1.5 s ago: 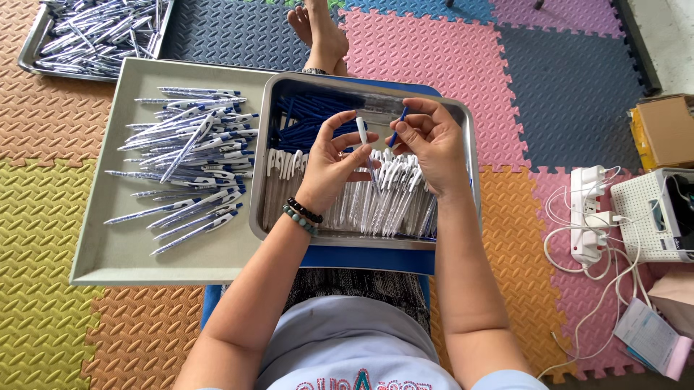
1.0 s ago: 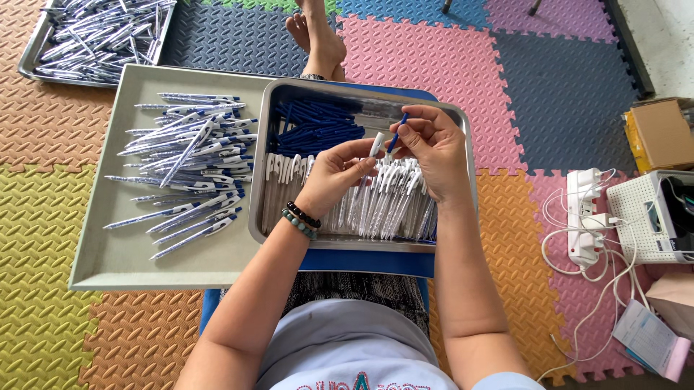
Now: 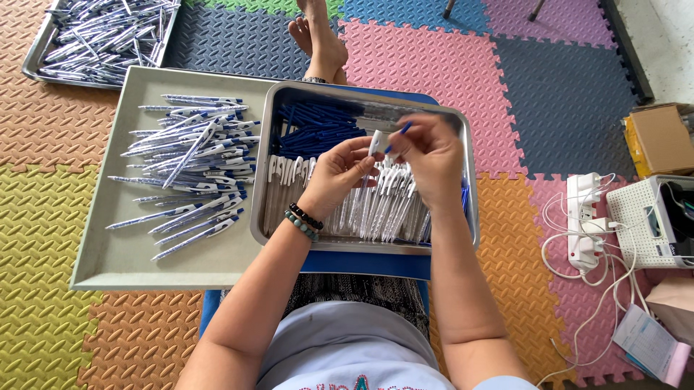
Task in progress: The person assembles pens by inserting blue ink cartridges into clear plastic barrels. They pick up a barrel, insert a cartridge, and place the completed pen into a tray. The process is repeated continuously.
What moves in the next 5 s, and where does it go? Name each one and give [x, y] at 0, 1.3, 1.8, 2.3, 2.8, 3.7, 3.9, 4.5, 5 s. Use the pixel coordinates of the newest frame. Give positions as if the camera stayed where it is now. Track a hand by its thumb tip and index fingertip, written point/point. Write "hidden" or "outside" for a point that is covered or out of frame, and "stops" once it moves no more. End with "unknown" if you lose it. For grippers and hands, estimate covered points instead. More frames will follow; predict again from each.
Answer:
blue pen plunger: [398, 136] [394, 134] [388, 136] [384, 142] [389, 140] hidden hidden hidden hidden
left hand: [375, 157]/[375, 138] [380, 167]/[383, 148] [378, 164]/[383, 147] [378, 166]/[382, 147] [384, 175]/[385, 145] [253, 131]/[265, 118] [321, 174]/[312, 160] [366, 149]/[365, 139] [370, 155]/[367, 138]
right hand: [389, 134]/[401, 124] [402, 120]/[394, 115] [393, 123]/[389, 122] [384, 130]/[386, 136] [389, 127]/[391, 134] [443, 146]/[442, 145] [445, 156]/[447, 153] [440, 148]/[440, 143] [436, 143]/[436, 136]

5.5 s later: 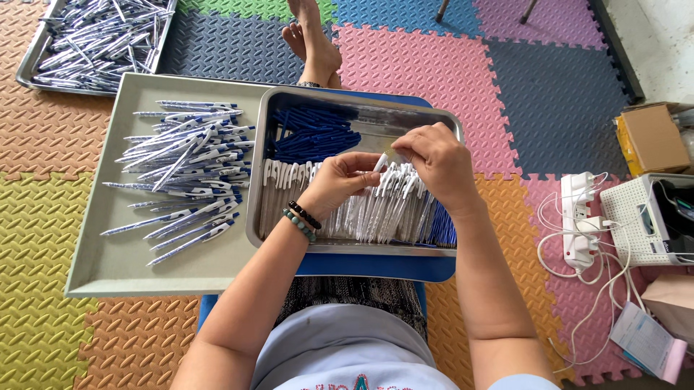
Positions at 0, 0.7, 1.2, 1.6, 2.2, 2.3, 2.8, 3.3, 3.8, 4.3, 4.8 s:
clear pen barrel with white clip: [378, 166] [380, 168] [377, 166] [379, 170] [383, 176] [383, 175] [378, 168] [388, 198] [372, 160] stops
thin blue ink cartridge: hidden hidden hidden [452, 169] [413, 136] [407, 139] [381, 163] hidden hidden hidden hidden
blue pen plunger: hidden hidden hidden hidden hidden hidden hidden hidden [367, 127] [387, 141] [392, 138]
left hand: [381, 176]/[381, 157] [380, 176]/[380, 156] [378, 173]/[377, 155] [381, 179]/[382, 161] [383, 186]/[387, 167] [383, 186]/[386, 166] [379, 177]/[383, 158] [383, 210]/[396, 184] [373, 171]/[371, 143] [374, 169]/[372, 142] [376, 173]/[377, 146]
right hand: [397, 146]/[396, 146] [439, 158]/[437, 153] [439, 196]/[446, 197] [448, 160]/[457, 155] [429, 122]/[446, 107] [418, 126]/[433, 112] [385, 139]/[387, 140] [345, 140]/[341, 133] [370, 125]/[364, 120] [391, 129]/[395, 124] [392, 129]/[405, 115]

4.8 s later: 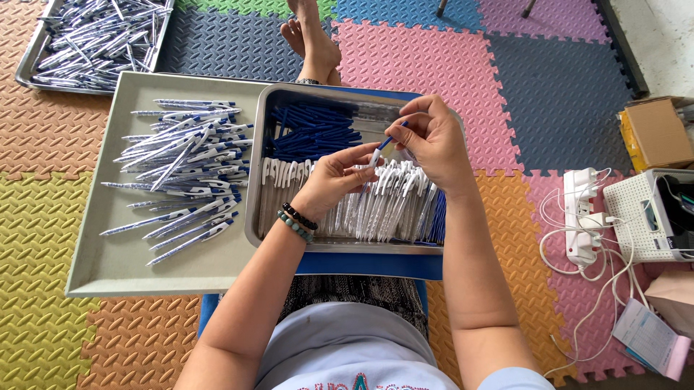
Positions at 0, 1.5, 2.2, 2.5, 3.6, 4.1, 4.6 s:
blue pen plunger: [391, 135] [382, 141] [380, 149] [380, 154] hidden hidden hidden
left hand: [376, 171]/[376, 144] [376, 173]/[379, 150] [375, 168]/[380, 153] [375, 171]/[380, 156] [220, 150]/[213, 127] [352, 190]/[341, 181] [351, 185]/[347, 178]
right hand: [391, 126]/[404, 112] [378, 136]/[377, 127] [380, 144]/[381, 143] [379, 148]/[380, 150] [439, 147]/[441, 142] [415, 147]/[416, 140] [422, 145]/[423, 141]

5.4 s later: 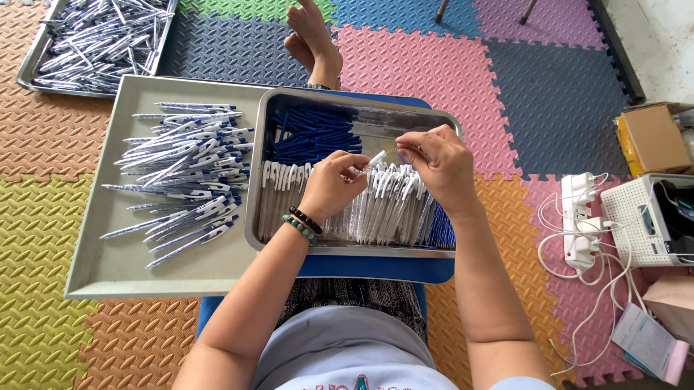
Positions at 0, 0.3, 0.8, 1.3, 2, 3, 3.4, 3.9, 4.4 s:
clear pen barrel with white clip: [369, 165] [374, 167] [371, 163] [368, 159] [378, 164] [382, 169] [375, 160] [329, 140] [335, 140]
thin blue ink cartridge: hidden hidden hidden hidden [461, 149] [403, 139] [380, 153] hidden hidden
left hand: [364, 179]/[369, 161] [366, 180]/[372, 164] [365, 179]/[369, 162] [364, 178]/[366, 157] [372, 186]/[378, 156] [374, 188]/[381, 160] [372, 181]/[375, 151] [337, 155]/[309, 114] [344, 157]/[317, 114]
right hand: [402, 150]/[401, 146] [399, 154]/[394, 148] [458, 183]/[462, 181] [436, 199]/[444, 198] [462, 145]/[486, 128] [409, 125]/[420, 116] [392, 134]/[395, 137] [359, 157]/[355, 153] [366, 153]/[366, 150]

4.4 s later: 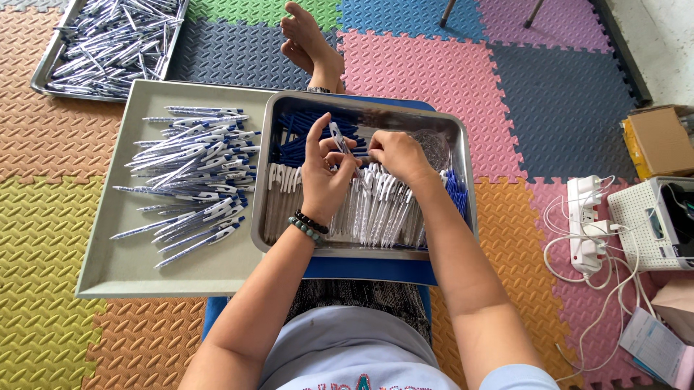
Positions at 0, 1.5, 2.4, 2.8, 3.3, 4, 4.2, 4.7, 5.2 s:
clear pen barrel with white clip: [340, 142] [368, 149] [373, 160] [347, 172] [364, 152] [379, 154] [377, 155] [359, 147] [353, 143]
thin blue ink cartridge: hidden [371, 130] [394, 136] [419, 136] [419, 133] [420, 115] [406, 122] hidden hidden
left hand: [350, 159]/[323, 116] [366, 173]/[358, 124] [368, 173]/[374, 141] [358, 165]/[370, 157] [362, 158]/[367, 139] [373, 167]/[383, 156] [372, 170]/[381, 156] [360, 161]/[361, 142] [355, 154]/[357, 137]
right hand: [372, 155]/[371, 152] [370, 111]/[369, 117] [412, 116]/[407, 120] [438, 109]/[433, 114] [439, 99]/[436, 105] [453, 86]/[451, 89] [425, 95]/[421, 96] [383, 126]/[381, 116] [389, 153]/[390, 150]

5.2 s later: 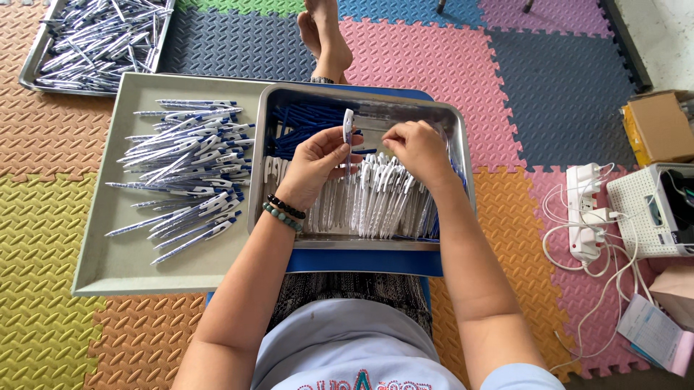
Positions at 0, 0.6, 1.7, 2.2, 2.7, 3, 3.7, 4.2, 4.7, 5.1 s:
clear pen barrel with white clip: [348, 134] [345, 138] [339, 135] [353, 145] [355, 149] [361, 152] [360, 149] [362, 152] stops
blue pen plunger: hidden hidden [366, 139] [376, 126] [381, 131] [380, 133] [371, 132] stops
left hand: [351, 145]/[352, 128] [349, 152]/[338, 111] [341, 142]/[334, 110] [354, 152]/[357, 129] [355, 156]/[361, 134] [358, 162]/[366, 139] [362, 157]/[364, 134] [366, 169]/[366, 135] stops
right hand: [385, 144]/[386, 140] [408, 181]/[419, 182] [379, 143]/[377, 137] [393, 124]/[390, 121] [399, 126]/[394, 124] [387, 123]/[389, 114] [371, 125]/[373, 119] [373, 125]/[371, 126] [371, 127]/[375, 133] [374, 127]/[372, 128]

